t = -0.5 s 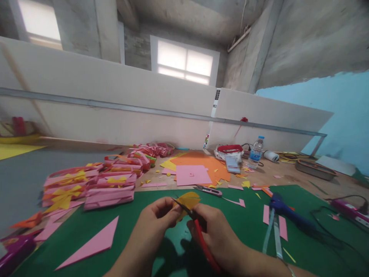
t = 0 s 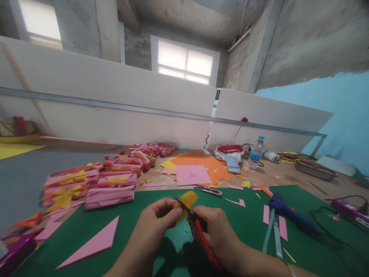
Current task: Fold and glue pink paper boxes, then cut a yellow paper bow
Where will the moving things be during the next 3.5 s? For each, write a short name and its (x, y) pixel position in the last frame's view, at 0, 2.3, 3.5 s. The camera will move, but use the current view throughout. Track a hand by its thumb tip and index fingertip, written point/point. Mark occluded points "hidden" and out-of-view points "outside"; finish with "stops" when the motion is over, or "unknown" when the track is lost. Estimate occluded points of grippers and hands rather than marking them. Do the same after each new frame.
small yellow paper bow piece: (186, 203) (181, 197) (183, 201)
left hand: (185, 209)/(178, 214) (185, 201)/(182, 203) (186, 204)/(183, 206)

